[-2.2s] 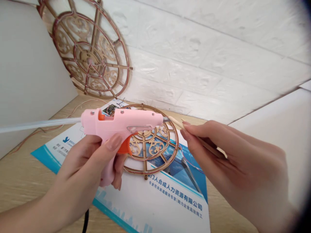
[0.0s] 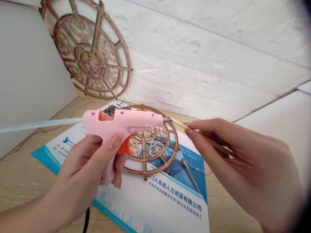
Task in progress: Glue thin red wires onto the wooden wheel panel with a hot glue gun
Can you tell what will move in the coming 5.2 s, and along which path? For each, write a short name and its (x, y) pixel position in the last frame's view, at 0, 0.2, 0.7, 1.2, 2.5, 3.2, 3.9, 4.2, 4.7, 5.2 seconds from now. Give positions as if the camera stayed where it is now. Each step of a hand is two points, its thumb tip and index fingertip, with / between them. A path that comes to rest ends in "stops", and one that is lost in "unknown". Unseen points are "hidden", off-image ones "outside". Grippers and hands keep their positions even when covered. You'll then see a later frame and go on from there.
left hand: (121, 133)/(120, 171) (122, 134)/(122, 166) (123, 135)/(121, 171) (120, 133)/(121, 171) (122, 136)/(114, 174) (121, 133)/(122, 169) (123, 135)/(119, 170) (119, 134)/(121, 166) (120, 133)/(121, 171) (122, 134)/(121, 169)
right hand: (195, 132)/(185, 136) (194, 135)/(186, 139) (195, 136)/(192, 144) (197, 129)/(191, 140) (192, 132)/(184, 136) (194, 136)/(186, 140) (192, 133)/(189, 137) (192, 135)/(189, 141) (192, 132)/(188, 135) (195, 137)/(189, 141)

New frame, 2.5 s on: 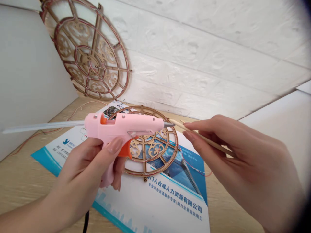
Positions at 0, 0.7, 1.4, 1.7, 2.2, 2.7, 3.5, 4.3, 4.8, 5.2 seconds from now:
pink hot glue gun: (120, 131) (120, 130) (119, 130) (117, 128) (118, 129) (119, 130) (119, 131) (120, 128) (127, 126) (142, 136)
thin wooden stick: (202, 137) (204, 139) (207, 139) (206, 142) (205, 137) (204, 141) (201, 143) (208, 149) (208, 153) (208, 153)
left hand: (121, 138)/(114, 176) (121, 135)/(122, 170) (122, 136)/(119, 171) (119, 136)/(120, 167) (120, 135)/(120, 172) (122, 136)/(120, 170) (120, 136)/(118, 172) (126, 130)/(121, 150) (137, 140)/(131, 137) (137, 154)/(137, 142)
right hand: (190, 133)/(183, 137) (193, 137)/(185, 141) (191, 134)/(188, 138) (191, 136)/(188, 142) (191, 133)/(187, 136) (194, 138)/(188, 142) (193, 141)/(185, 147) (199, 140)/(198, 145) (188, 154)/(183, 148) unknown

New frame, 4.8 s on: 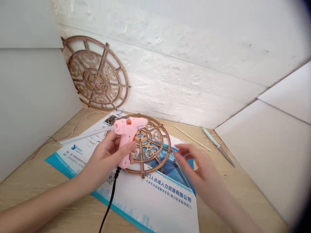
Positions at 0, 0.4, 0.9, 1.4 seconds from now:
pink hot glue gun: (128, 132) (140, 140) (194, 135) (190, 142)
left hand: (137, 142)/(131, 141) (137, 153)/(136, 144) (134, 159)/(134, 161) (137, 173)/(138, 160)

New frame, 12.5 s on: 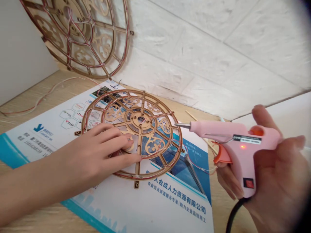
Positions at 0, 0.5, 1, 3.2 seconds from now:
pink hot glue gun: (238, 141) (235, 136) (232, 130) hidden
left hand: (118, 152)/(142, 158) (118, 149)/(143, 156) (116, 147)/(139, 156) (124, 155)/(140, 156)

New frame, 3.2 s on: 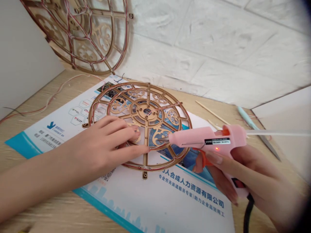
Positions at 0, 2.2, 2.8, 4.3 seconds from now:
left hand: (131, 148)/(148, 149) (131, 149)/(149, 149) (130, 148)/(149, 149) (126, 144)/(148, 148)

